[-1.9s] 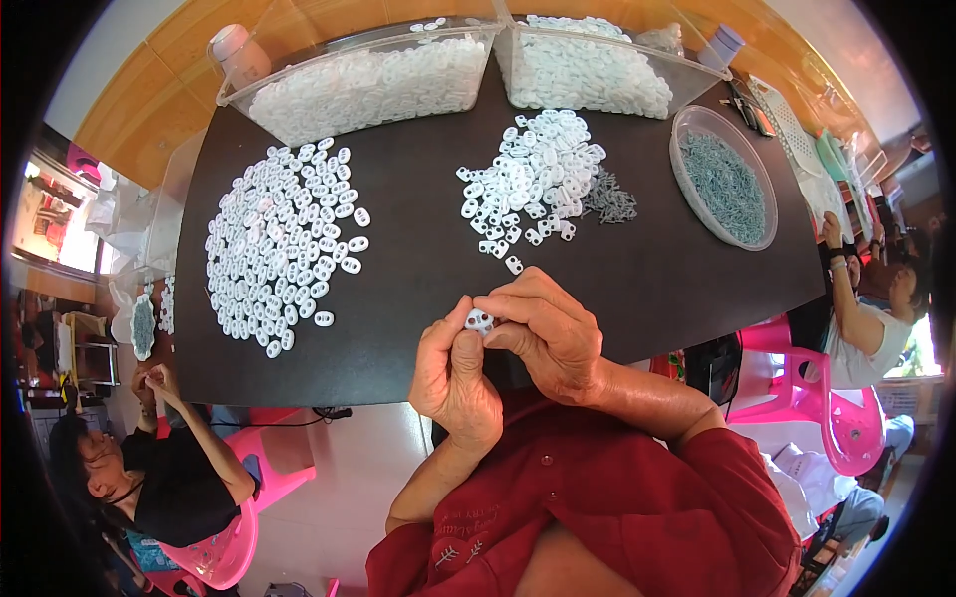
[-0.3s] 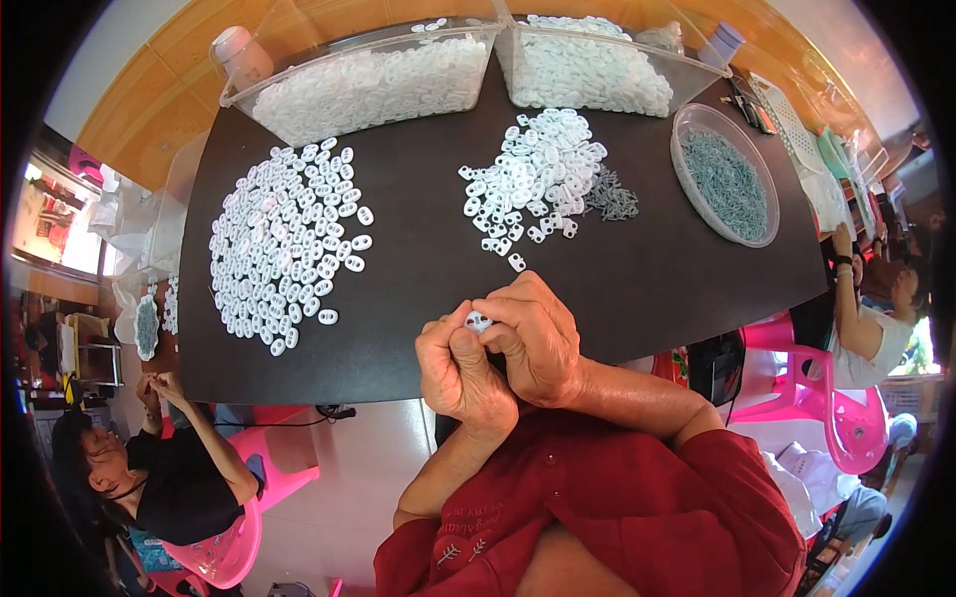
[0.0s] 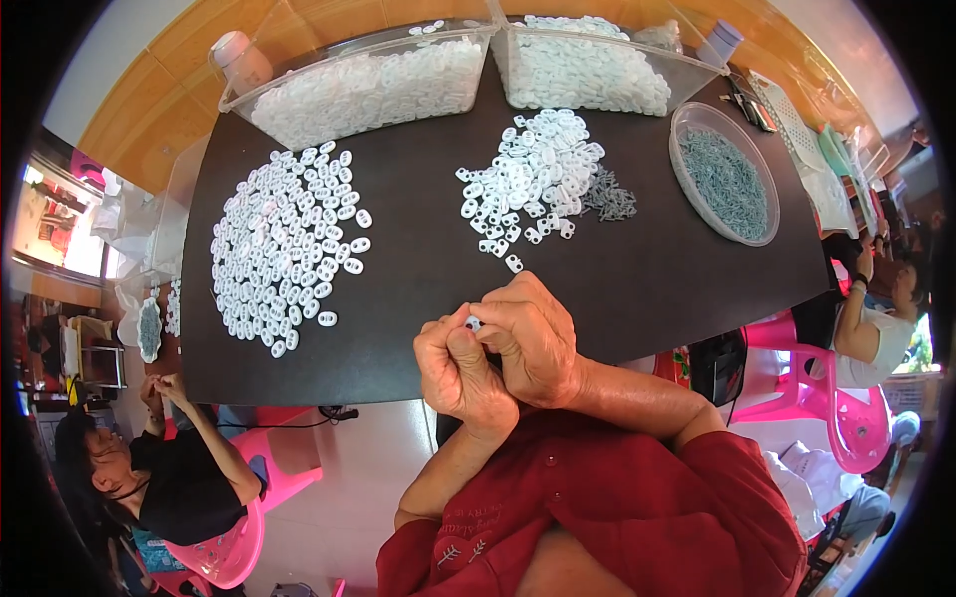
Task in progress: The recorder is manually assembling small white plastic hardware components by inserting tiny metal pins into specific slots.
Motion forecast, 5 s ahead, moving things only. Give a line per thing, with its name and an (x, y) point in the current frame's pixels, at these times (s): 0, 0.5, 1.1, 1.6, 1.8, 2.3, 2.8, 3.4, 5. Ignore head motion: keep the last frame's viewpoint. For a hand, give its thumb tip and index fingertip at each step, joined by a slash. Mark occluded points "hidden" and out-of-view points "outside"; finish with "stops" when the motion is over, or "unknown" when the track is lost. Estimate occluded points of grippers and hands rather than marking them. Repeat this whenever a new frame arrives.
white rectangular slotted plastic piece: (514, 263) (514, 263) (514, 263) (514, 263) (514, 263) (501, 265) hidden hidden (487, 301)
left hand: (461, 333)/(469, 314) (461, 328)/(465, 296) (451, 269)/(450, 256) (461, 205)/(453, 197) (453, 210)/(454, 192) (466, 274)/(466, 256) (479, 275)/(491, 256) (477, 272)/(475, 251) (457, 293)/(483, 301)
right hand: (483, 322)/(482, 305) (496, 315)/(496, 297) (603, 36)/(602, 22) (576, 177)/(573, 172) (544, 241)/(544, 232) (513, 271)/(520, 262) (521, 269)/(522, 259) (521, 272)/(520, 267) (502, 288)/(498, 293)

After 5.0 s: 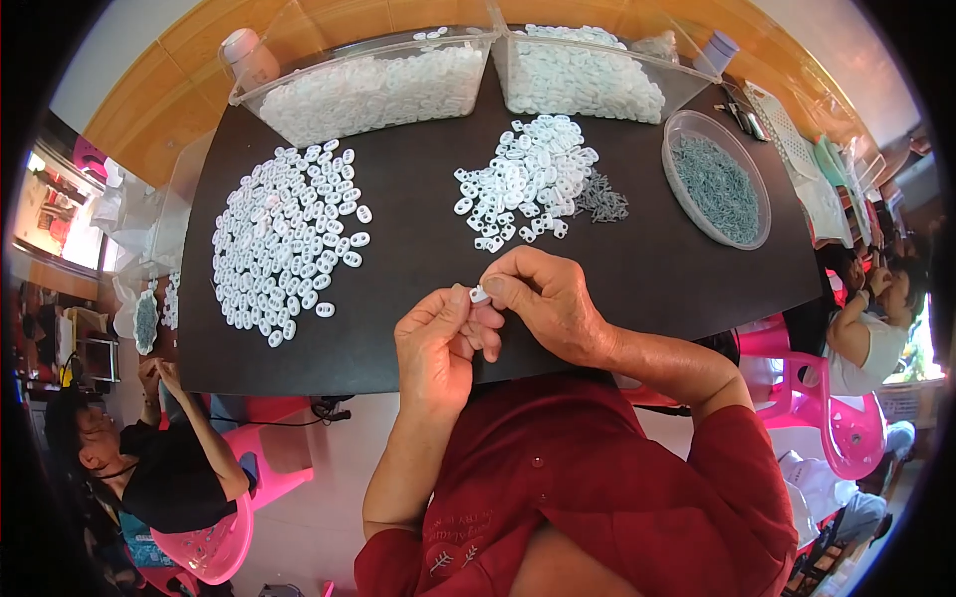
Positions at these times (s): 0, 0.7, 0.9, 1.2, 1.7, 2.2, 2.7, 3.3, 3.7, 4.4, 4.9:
white rectangular slotted plastic piece: (480, 294) (456, 296) (454, 294) (470, 290) (480, 298) (478, 293) (483, 294) (482, 303) (474, 297) (469, 293) (454, 285)
tiny gray metal pin: hidden hidden hidden hidden hidden hidden (493, 294) (491, 303) (484, 300) (474, 289) (467, 281)
white oval two-hole plastic shell: (463, 204) (463, 204) (463, 204) (463, 204) (463, 204) (463, 204) (463, 204) (463, 204) (463, 204) (463, 204) (468, 224)
left hand: (451, 287)/(475, 296) (455, 299)/(457, 288) (454, 294)/(456, 284) (469, 292)/(470, 287) (472, 300)/(477, 296) (473, 295)/(476, 291) (485, 296)/(489, 293) (487, 305)/(485, 304) (479, 300)/(482, 297) (472, 294)/(478, 293) (456, 287)/(462, 282)
right hand: (494, 283)/(490, 288) (496, 253)/(496, 248) (517, 185)/(515, 178) (591, 198)/(591, 194) (592, 217)/(590, 215) (579, 230)/(583, 229) (507, 294)/(507, 282) (501, 302)/(499, 289) (494, 295)/(490, 285) (487, 290)/(485, 284) (473, 213)/(469, 207)

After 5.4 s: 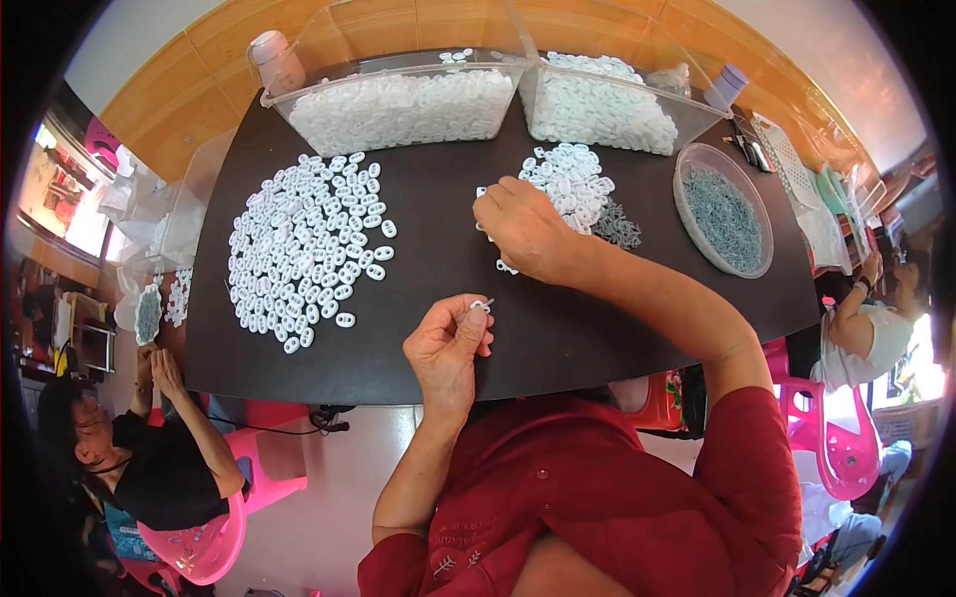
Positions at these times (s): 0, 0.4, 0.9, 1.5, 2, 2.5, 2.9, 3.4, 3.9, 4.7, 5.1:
white oval two-hole plastic shell: (495, 265) (499, 282) (497, 287) (490, 292) (490, 295) stops
left hand: (479, 307)/(482, 300) (478, 304)/(483, 298) (483, 312)/(478, 295) (482, 315)/(479, 301) (481, 313)/(480, 303) (479, 314)/(478, 304) (482, 313)/(473, 295) (484, 307)/(472, 287) (485, 307)/(479, 287) (488, 308)/(482, 288) (478, 304)/(476, 282)
right hand: (496, 226)/(492, 224) (502, 270)/(491, 270) (501, 274)/(493, 275) (496, 278)/(488, 281) (495, 283)/(488, 285) (495, 287)/(486, 286) (495, 288)/(487, 290) (492, 288)/(485, 291) (495, 289)/(489, 290) (497, 290)/(493, 295) (498, 321)/(487, 293)

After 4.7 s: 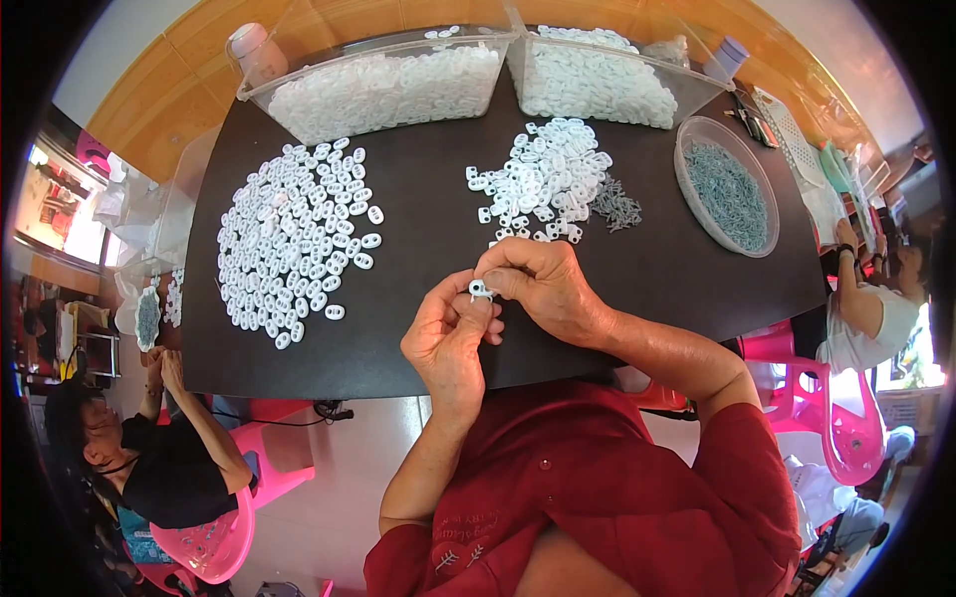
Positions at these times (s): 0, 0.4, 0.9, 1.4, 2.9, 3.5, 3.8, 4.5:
white rectangular slotted plastic piece: (481, 296) (481, 295) (483, 294) (486, 297) (483, 316) (480, 316) (484, 321) (485, 334)
white oval two-hole plastic shell: (480, 288) (476, 283) (480, 283) (481, 288) (481, 306) (475, 304) (481, 311) (484, 326)
left hand: (481, 294)/(474, 273) (470, 290)/(468, 267) (466, 294)/(471, 272) (470, 300)/(468, 273) (464, 319)/(464, 287) (460, 320)/(461, 289) (458, 327)/(465, 298) (467, 345)/(468, 308)
right hand: (490, 275)/(486, 280) (492, 307)/(479, 278) (492, 297)/(484, 272) (495, 302)/(487, 276) (486, 318)/(490, 294) (480, 325)/(485, 285) (478, 328)/(490, 298) (482, 338)/(492, 308)

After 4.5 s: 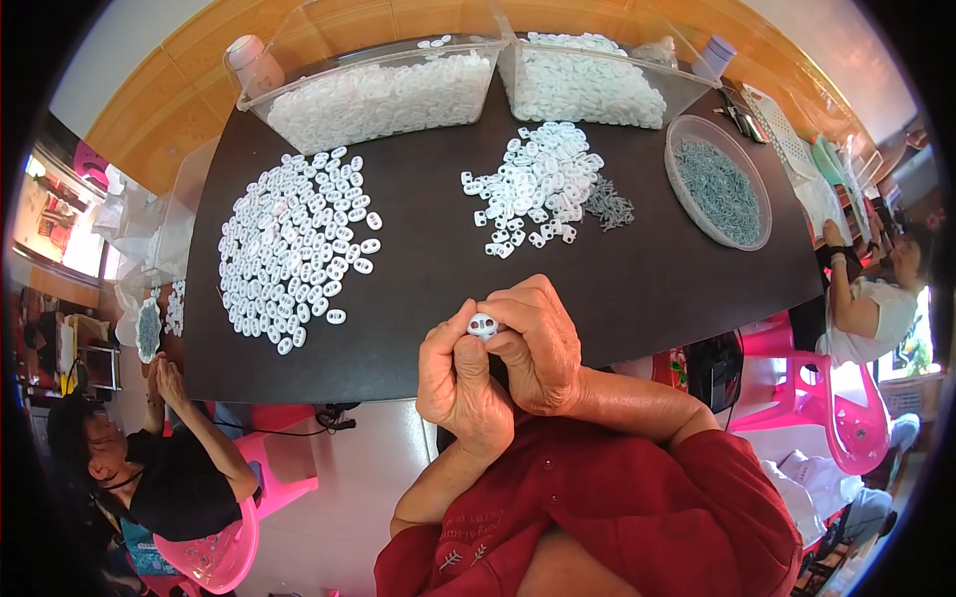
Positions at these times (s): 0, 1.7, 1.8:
left hand: (466, 342)/(467, 308) (447, 180)/(455, 165) (448, 181)/(456, 165)
right hand: (481, 335)/(490, 306) (589, 140)/(588, 134) (591, 143)/(591, 137)

